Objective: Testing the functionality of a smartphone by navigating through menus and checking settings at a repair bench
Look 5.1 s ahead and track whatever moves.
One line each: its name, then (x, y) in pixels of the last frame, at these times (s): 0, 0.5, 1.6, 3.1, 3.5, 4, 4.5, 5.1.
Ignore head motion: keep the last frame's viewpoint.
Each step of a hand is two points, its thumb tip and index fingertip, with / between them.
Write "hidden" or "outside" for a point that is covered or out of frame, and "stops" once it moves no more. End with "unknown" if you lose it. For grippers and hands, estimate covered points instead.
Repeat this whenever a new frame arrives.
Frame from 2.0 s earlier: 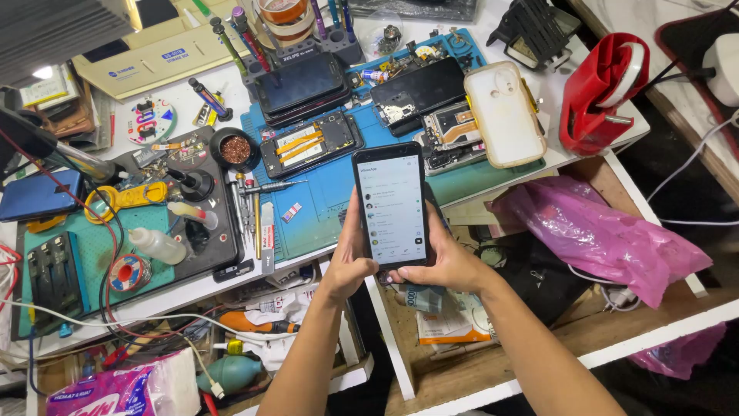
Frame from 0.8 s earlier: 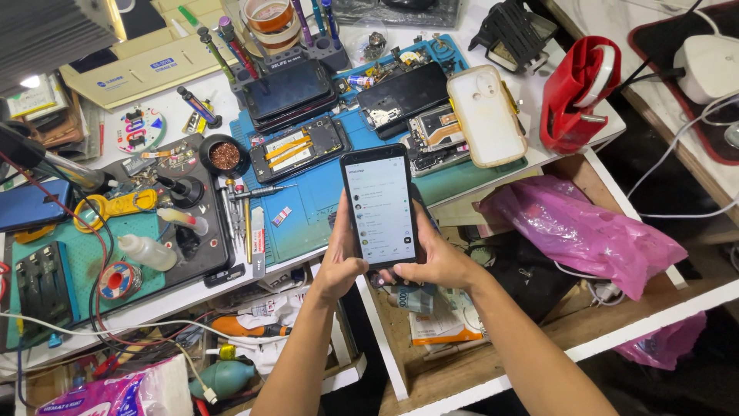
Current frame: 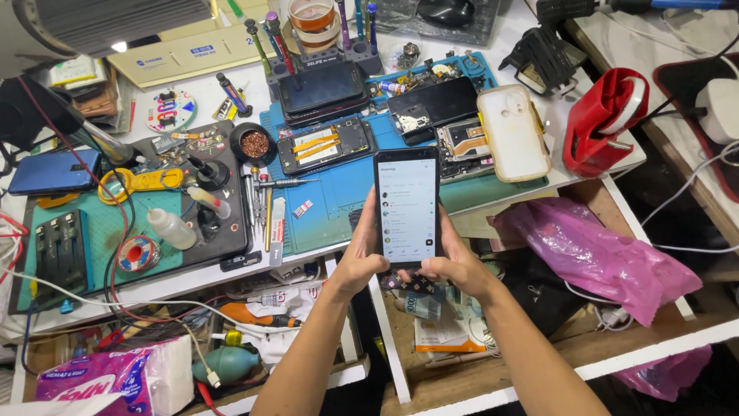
black smartphone with lit screen: (408, 208) (409, 210) (406, 207) (418, 217) (419, 217) (409, 215) (437, 234) (443, 238)
left hand: (385, 267)/(375, 178) (385, 269)/(374, 181) (385, 263)/(372, 180) (392, 255)/(386, 187) (393, 261)/(387, 188) (388, 255)/(380, 187) (408, 275)/(416, 198) (414, 277)/(428, 200)
right hand: (421, 264)/(421, 193) (416, 269)/(423, 193) (468, 217)/(438, 200) (464, 232)/(459, 185) (453, 238)/(423, 206) (491, 236)/(452, 217) (462, 217)/(456, 197) (441, 217)/(454, 202)

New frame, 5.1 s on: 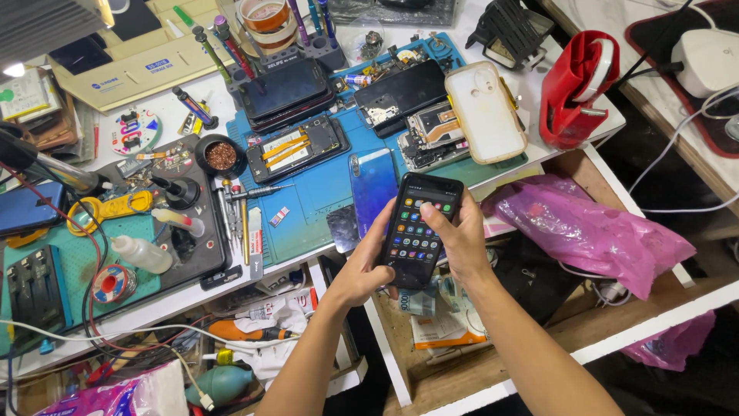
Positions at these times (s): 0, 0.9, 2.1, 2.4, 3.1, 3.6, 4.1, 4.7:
black smartphone with lit screen: (419, 231) (402, 221) (365, 204) (360, 208) (363, 203) (367, 191) (369, 199) (363, 213)
left hand: (392, 276)/(399, 193) (379, 263)/(372, 189) (332, 213)/(327, 172) (333, 221)/(322, 175) (354, 233)/(332, 169) (357, 223)/(336, 161) (362, 235)/(340, 166) (352, 244)/(331, 184)
right hand: (416, 209)/(428, 191) (415, 219)/(410, 194) (464, 187)/(439, 199) (444, 191)/(422, 199) (433, 196)/(418, 198) (430, 195)/(418, 196) (433, 192)/(417, 193) (438, 194)/(423, 189)

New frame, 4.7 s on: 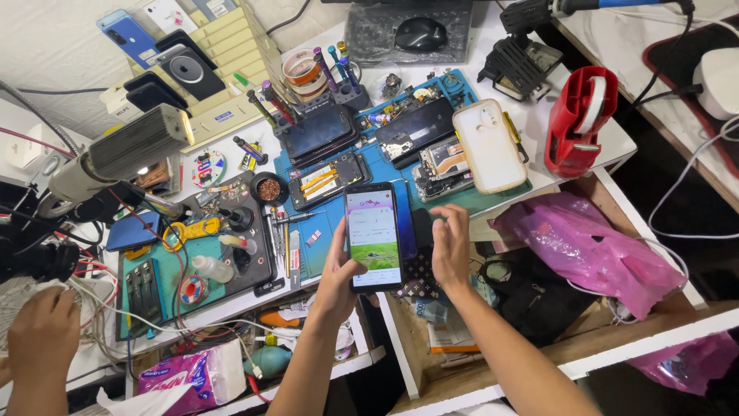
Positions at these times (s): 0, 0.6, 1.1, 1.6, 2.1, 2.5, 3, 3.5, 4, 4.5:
black smartphone with lit screen: (373, 238) (386, 238) (372, 230) (370, 225) (366, 223) (364, 226) (362, 226) (358, 228) (363, 233) (370, 236)
right hand: (439, 220)/(429, 214) (425, 234)/(401, 215) (436, 225)/(448, 186) (428, 224)/(435, 188) (428, 231)/(436, 190) stops

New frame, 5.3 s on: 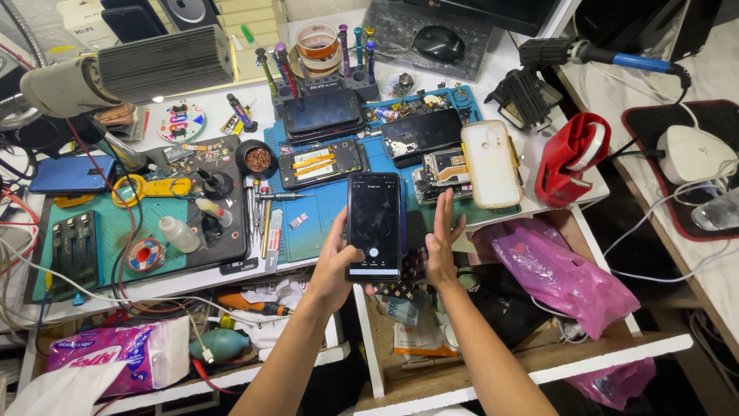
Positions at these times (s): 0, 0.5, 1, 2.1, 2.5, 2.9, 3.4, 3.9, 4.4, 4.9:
black smartphone with lit screen: (374, 226) (373, 227) (373, 230) (376, 249) (372, 250) (372, 252) (371, 254) (369, 255) (364, 257) (341, 253)
left hand: (363, 255)/(358, 202) (364, 257)/(357, 202) (364, 260)/(356, 204) (354, 288)/(344, 222) (352, 285)/(345, 227) (354, 284)/(345, 227) (352, 287)/(344, 229) (351, 289)/(342, 231) (345, 289)/(336, 233) (326, 293)/(308, 235)

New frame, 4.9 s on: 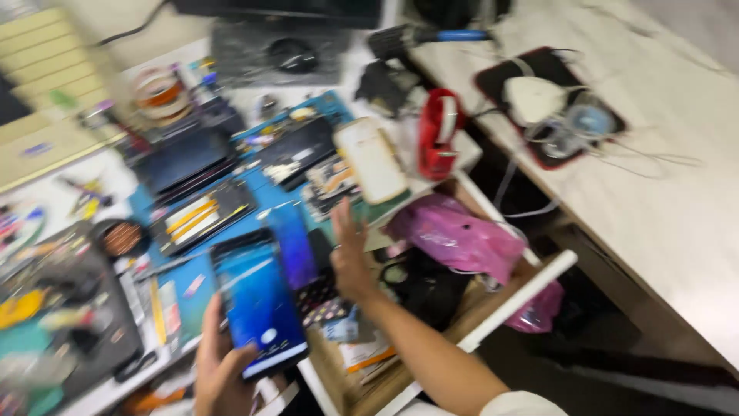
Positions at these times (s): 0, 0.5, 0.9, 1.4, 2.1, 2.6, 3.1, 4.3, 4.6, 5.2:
black smartphone with lit screen: (259, 303) (246, 283) (284, 296) (285, 305) (276, 297) (271, 289) stops
left hand: (253, 351)/(218, 298) (261, 305)/(248, 255) (279, 333)/(261, 271) (277, 345)/(258, 282) (268, 347)/(249, 275) (262, 336)/(244, 267) (271, 322)/(244, 265) (261, 329)/(248, 267) (262, 329)/(248, 267) (254, 328)/(245, 269)
right hand: (334, 253)/(335, 214) (286, 354)/(275, 342) outside/(274, 407) (296, 412)/(300, 401) (286, 413)/(293, 395) outside/(280, 397) outside/(271, 401) outside/(270, 404) outside/(271, 404) outside/(269, 398)

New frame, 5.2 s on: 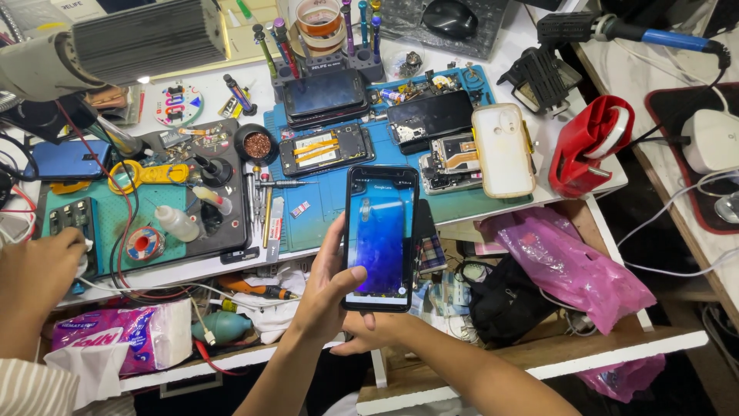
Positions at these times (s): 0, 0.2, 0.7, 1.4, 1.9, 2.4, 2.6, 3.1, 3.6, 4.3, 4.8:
black smartphone with lit screen: (381, 238) (382, 238) (393, 244) (382, 237) (380, 239) (377, 242) (377, 244) (379, 247) (359, 251) (298, 212) (343, 176)
left hand: (362, 270)/(355, 209) (362, 272)/(354, 210) (369, 293)/(364, 217) (369, 298)/(346, 216) (350, 275)/(348, 213) (341, 285)/(342, 218) (342, 288)/(346, 219) (347, 290)/(346, 222) (327, 301)/(324, 229) (280, 246)/(279, 195) (323, 204)/(324, 164)
right hand: (333, 351)/(321, 328) (333, 351)/(322, 332) (336, 346)/(348, 335) (358, 328)/(368, 318) (370, 334)/(380, 323) (370, 335)/(381, 324) (337, 343)/(353, 328) (330, 344)/(349, 328) (328, 345)/(323, 324) (332, 356)/(304, 340) (327, 351)/(311, 338)

